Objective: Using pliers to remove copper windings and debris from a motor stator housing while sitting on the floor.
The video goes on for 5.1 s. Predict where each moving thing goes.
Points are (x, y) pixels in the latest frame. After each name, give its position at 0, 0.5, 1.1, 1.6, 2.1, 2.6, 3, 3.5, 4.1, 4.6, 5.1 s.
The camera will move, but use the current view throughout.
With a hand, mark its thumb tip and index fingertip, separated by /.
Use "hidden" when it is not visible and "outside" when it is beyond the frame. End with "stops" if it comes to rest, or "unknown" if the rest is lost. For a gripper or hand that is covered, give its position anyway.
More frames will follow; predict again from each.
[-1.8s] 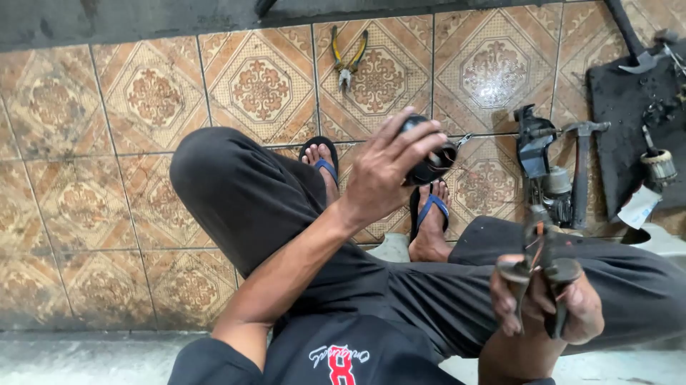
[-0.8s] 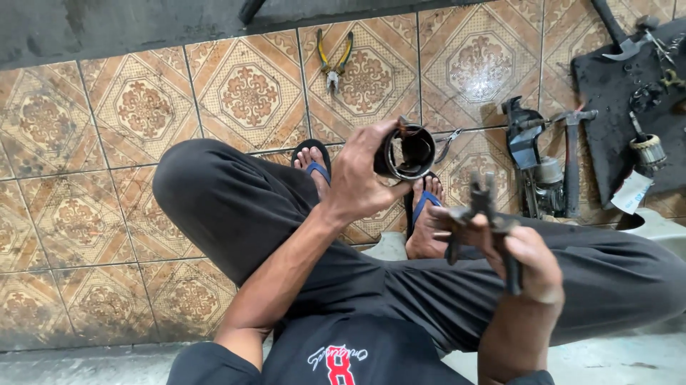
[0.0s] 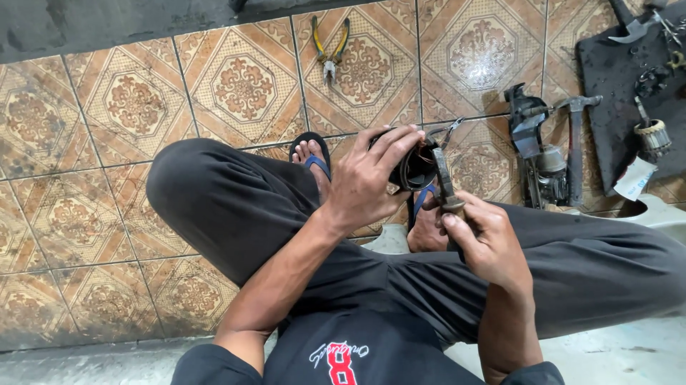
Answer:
black cylindrical stator housing: (412, 161) (414, 168) (429, 176) (434, 176) (399, 158) (404, 162) (404, 162) (407, 163) (422, 175) (415, 175) (402, 174)
large dark-handled pliers: (447, 195) (447, 196) (501, 202) (517, 215) (468, 211) (453, 201) (446, 202) (450, 202) (467, 210) (470, 208) (453, 227)
left hand: (414, 181)/(425, 131) (418, 192)/(416, 134) (427, 204)/(429, 140) (430, 202)/(436, 145) (414, 167)/(412, 138) (416, 170)/(422, 145) (416, 166)/(420, 143) (421, 170)/(423, 150) (433, 187)/(433, 153) (426, 188)/(421, 145) (419, 187)/(406, 143)
right hand: (444, 219)/(443, 232) (442, 219)/(454, 232) (517, 223)/(492, 218) (543, 241)/(526, 259) (483, 234)/(471, 248) (444, 221)/(439, 220) (438, 224)/(431, 219) (448, 219)/(436, 231) (470, 232)/(450, 243) (464, 230)/(465, 230) (454, 248)/(456, 248)

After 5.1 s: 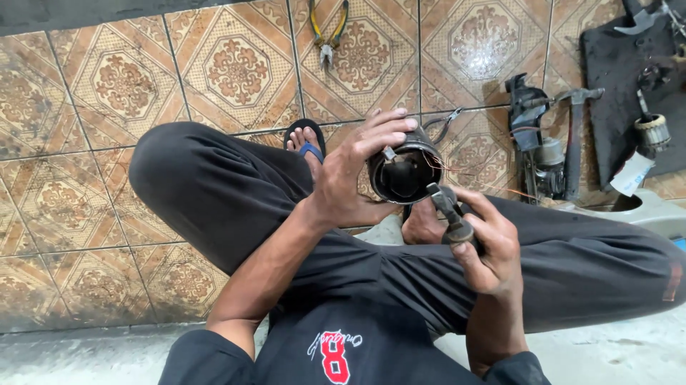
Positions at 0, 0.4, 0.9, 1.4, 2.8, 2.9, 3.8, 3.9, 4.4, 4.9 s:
black cylindrical stator housing: (404, 164) (402, 168) (402, 179) (405, 184) (407, 183) (409, 186) (416, 191) (417, 190) (415, 181) (408, 176)
large dark-handled pliers: (454, 220) (463, 220) (468, 211) (467, 210) (475, 203) (478, 207) (456, 225) (455, 226) (450, 214) (450, 212)
left hand: (421, 178)/(409, 131) (424, 188)/(400, 132) (427, 204)/(391, 144) (427, 217)/(401, 149) (430, 217)/(407, 137) (431, 220)/(416, 147) (425, 221)/(430, 182) (424, 217)/(428, 181) (427, 209)/(429, 168) (419, 198)/(420, 171)
right hand: (455, 242)/(457, 242) (464, 244)/(464, 243) (467, 234)/(462, 235) (459, 229)/(460, 229) (475, 222)/(467, 232) (475, 227)/(468, 233) (454, 250)/(470, 242) (450, 248)/(467, 241) (448, 239)/(463, 235) (450, 236)/(468, 235)

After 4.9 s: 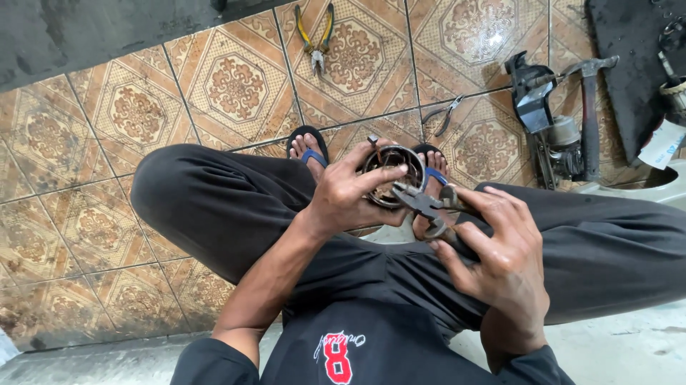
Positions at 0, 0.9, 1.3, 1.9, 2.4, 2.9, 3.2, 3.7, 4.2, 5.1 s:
black cylindrical stator housing: (392, 176) (353, 139) (362, 133) (359, 131) (359, 135) (358, 135) (359, 133) (362, 110) (350, 92) (359, 99)
large dark-handled pliers: (435, 210) (404, 207) (395, 188) (400, 185) (408, 181) (401, 174) (397, 170) (392, 158) (389, 159) (369, 232)
left hand: (407, 198)/(402, 170) (326, 109)/(345, 120) (331, 103)/(351, 127) (339, 107)/(345, 115) (338, 109)/(350, 117) (336, 107)/(347, 115) (337, 110)/(345, 116) (341, 79)/(342, 93) (325, 55)/(334, 70) (309, 80)/(356, 51)
right hand: (435, 235)/(457, 232) (437, 225)/(420, 210) (427, 183)/(419, 204) (403, 164)/(401, 196) (408, 164)/(400, 193) (396, 159)/(392, 181) (398, 152)/(396, 182) (391, 151)/(387, 182) (389, 170)/(390, 183) (383, 262)/(364, 238)

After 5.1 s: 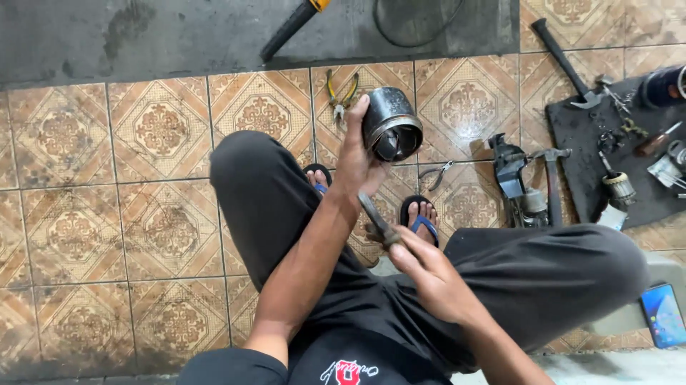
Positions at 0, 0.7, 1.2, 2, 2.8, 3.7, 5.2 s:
black cylindrical stator housing: (391, 124) (373, 77) (374, 89) (390, 110) (355, 94) (399, 115) (382, 115)
large dark-handled pliers: (384, 229) (453, 170) (425, 182) (432, 181) (421, 241) (435, 198) (439, 191)
left hand: (365, 101)/(390, 95) (326, 43)/(359, 30) (323, 57)/(354, 55) (353, 72)/(363, 83) (309, 67)/(346, 71) (363, 79)/(384, 89) (347, 81)/(375, 65)
right hand: (395, 251)/(377, 238) (492, 187)/(473, 176) (445, 199)/(424, 180) (433, 200)/(439, 203) (427, 257)/(443, 255) (449, 214)/(446, 215) (465, 204)/(439, 203)

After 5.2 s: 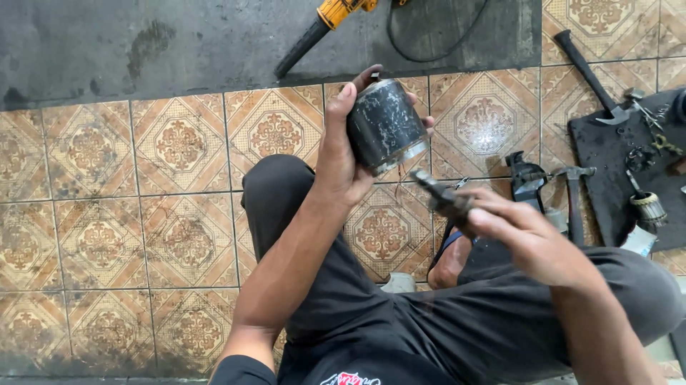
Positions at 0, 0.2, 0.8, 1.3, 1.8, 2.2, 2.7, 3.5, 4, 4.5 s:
black cylindrical stator housing: (386, 125) (387, 123) (388, 123) (391, 120) (406, 131) (398, 129) (407, 132) (408, 123) (416, 128) (407, 123)
large dark-handled pliers: (447, 201) (442, 200) (438, 201) (452, 204) (444, 206) (441, 203) (431, 184) (448, 186) (440, 178) (426, 165)
left hand: (349, 91)/(378, 73) (347, 89)/(379, 68) (349, 90)/(384, 73) (353, 81)/(391, 86) (372, 90)/(398, 106) (367, 82)/(392, 94) (381, 87)/(405, 89) (379, 77)/(405, 82) (384, 87)/(408, 82) (381, 79)/(401, 93)
right hand: (475, 216)/(447, 213) (464, 213)/(434, 205) (463, 205)/(429, 203) (471, 211)/(471, 236) (464, 214)/(442, 225) (468, 235)/(459, 199) (441, 197)/(437, 225) (468, 164)/(467, 196) (448, 173)/(438, 215) (427, 182)/(439, 180)

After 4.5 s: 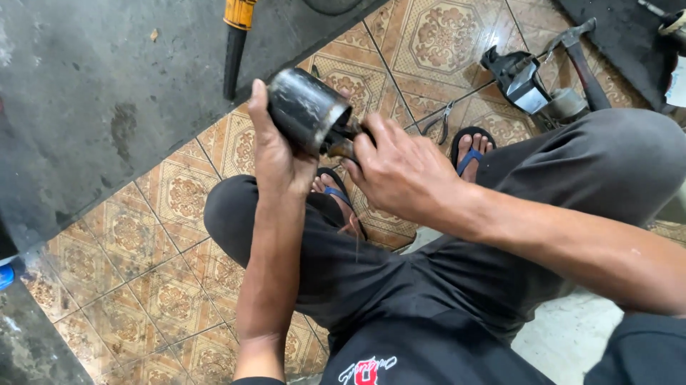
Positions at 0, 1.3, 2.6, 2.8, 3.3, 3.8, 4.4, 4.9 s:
black cylindrical stator housing: (308, 111) (276, 100) (292, 96) (289, 99) (296, 99) (274, 96) (282, 114) (304, 117)
large dark-handled pliers: (346, 142) (402, 131) (340, 153) (345, 151) (348, 153) (330, 164) (385, 151) (383, 155)
left hand: (254, 86)/(288, 85) (248, 122)/(289, 90) (307, 109)/(284, 99) (302, 104)/(286, 94) (308, 102)/(290, 89) (253, 94)/(273, 74) (256, 109)/(293, 93) (293, 112)/(321, 103)
right hand: (351, 160)/(370, 149) (443, 119)/(407, 142) (365, 121)/(375, 151) (369, 124)/(381, 155) (370, 129)/(374, 160) (345, 171)/(338, 193) (404, 168)/(391, 177) (389, 186)/(405, 167)

